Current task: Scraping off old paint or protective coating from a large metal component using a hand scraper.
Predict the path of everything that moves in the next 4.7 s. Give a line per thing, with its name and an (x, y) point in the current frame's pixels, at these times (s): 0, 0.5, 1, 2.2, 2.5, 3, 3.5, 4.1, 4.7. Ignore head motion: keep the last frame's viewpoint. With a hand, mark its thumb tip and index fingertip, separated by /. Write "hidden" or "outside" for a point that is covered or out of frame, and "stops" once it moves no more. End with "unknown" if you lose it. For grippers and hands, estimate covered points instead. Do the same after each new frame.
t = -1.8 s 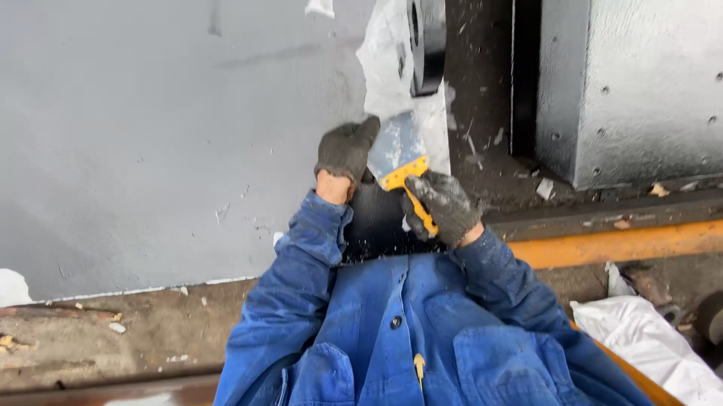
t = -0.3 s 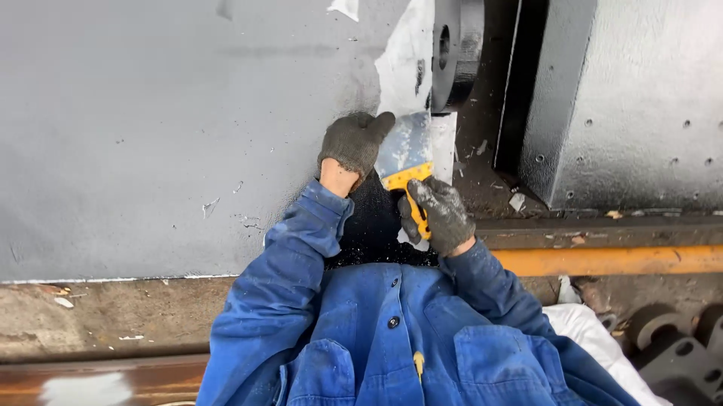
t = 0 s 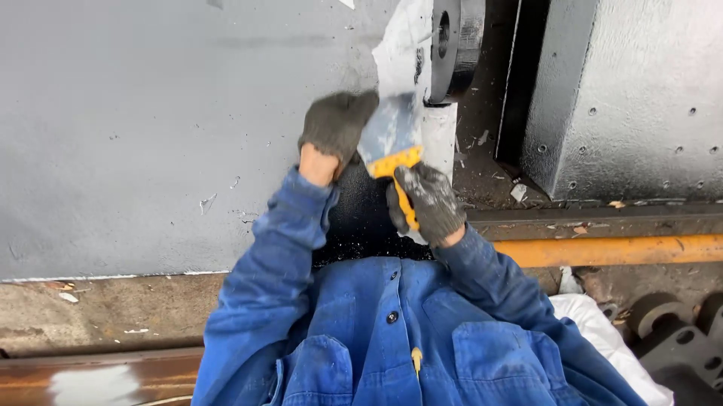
wide metal scraper with yellow handle: (394, 158) (411, 173) (408, 178) (476, 199) (491, 219) (480, 212) (485, 176) (474, 134) (462, 145)
left hand: (371, 97)/(362, 131) (394, 117)/(380, 146) (390, 120)/(381, 141) (395, 220)/(393, 226) (438, 246)/(450, 251) (454, 243)/(469, 248) (468, 196)/(497, 191) (454, 165)/(468, 145) (449, 176)/(466, 148)
right hand: (404, 169)/(396, 176) (416, 183)/(411, 193) (414, 196)/(397, 205) (484, 208)/(487, 221) (516, 240)/(498, 196) (499, 218)/(481, 190) (505, 173)/(489, 167) (481, 151)/(490, 143) (474, 157)/(477, 154)

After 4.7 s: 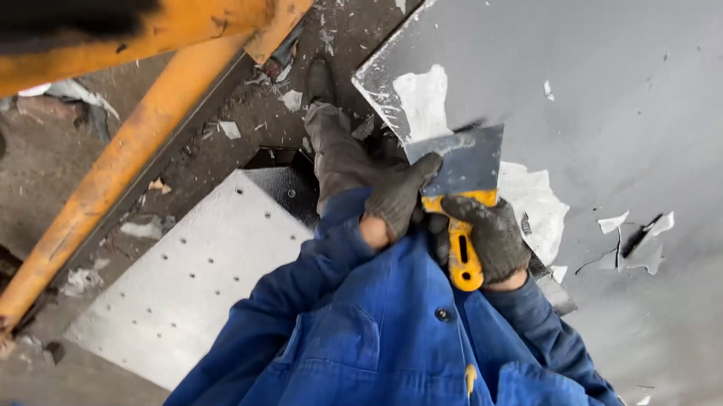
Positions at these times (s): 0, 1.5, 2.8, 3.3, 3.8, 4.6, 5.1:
wide metal scraper with yellow handle: (459, 197) (460, 189) (467, 210) (463, 208) (458, 181) (458, 184) (464, 193)
left hand: (436, 159)/(419, 179) (444, 144)/(430, 162) (437, 135)/(425, 126) (436, 160)/(432, 175) (426, 136)/(431, 155) (426, 137)/(429, 162) (435, 148)/(441, 181)
right hand: (452, 204)/(451, 208) (460, 192)/(459, 195) (462, 179)/(465, 175) (456, 214)/(460, 219) (448, 193)/(448, 189) (446, 191)/(447, 191) (463, 198)/(461, 196)

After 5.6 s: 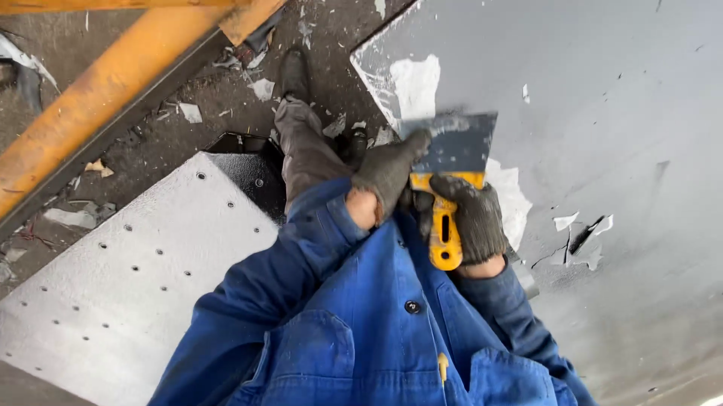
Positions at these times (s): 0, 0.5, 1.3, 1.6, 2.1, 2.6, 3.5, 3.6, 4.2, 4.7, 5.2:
wide metal scraper with yellow handle: (447, 180) (443, 183) (443, 131) (448, 107) (430, 163) (446, 150) (400, 165) (399, 168) (394, 164) (404, 170) (425, 174)
left hand: (439, 134)/(418, 148) (419, 104)/(403, 118) (411, 142)/(423, 94) (422, 106)/(438, 61) (422, 25)/outside (450, 113)/(488, 106) (399, 151)/(444, 154) (410, 152)/(440, 151) (386, 166)/(439, 156) (427, 161)/(451, 168) (413, 164)/(448, 154)
right hand: (448, 185)/(444, 180) (436, 160)/(435, 159) (438, 140)/(436, 132) (444, 111)/(442, 106) (431, 164)/(427, 165) (437, 158)/(423, 158) (366, 157)/(390, 156) (360, 159)/(395, 155) (398, 161)/(403, 159) (391, 164)/(400, 154) (423, 169)/(416, 164)

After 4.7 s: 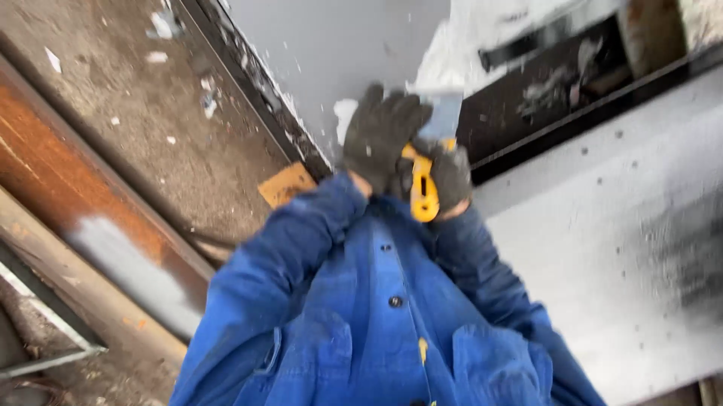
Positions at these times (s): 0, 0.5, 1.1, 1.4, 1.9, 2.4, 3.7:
wide metal scraper with yellow handle: (426, 147) (431, 132) (436, 135) (432, 132) (441, 140) (438, 106) (419, 149)
left hand: (421, 124)/(431, 100) (418, 147)/(414, 112) (395, 105)/(394, 139) (403, 114)/(397, 150) (419, 117)/(418, 142) (413, 82)/(416, 134) (402, 131)/(415, 132)
right hand: (419, 157)/(412, 146) (427, 131)/(421, 138) (436, 129)/(441, 149) (432, 121)/(437, 142) (437, 155)/(430, 147) (431, 103)/(432, 119) (421, 136)/(413, 71)

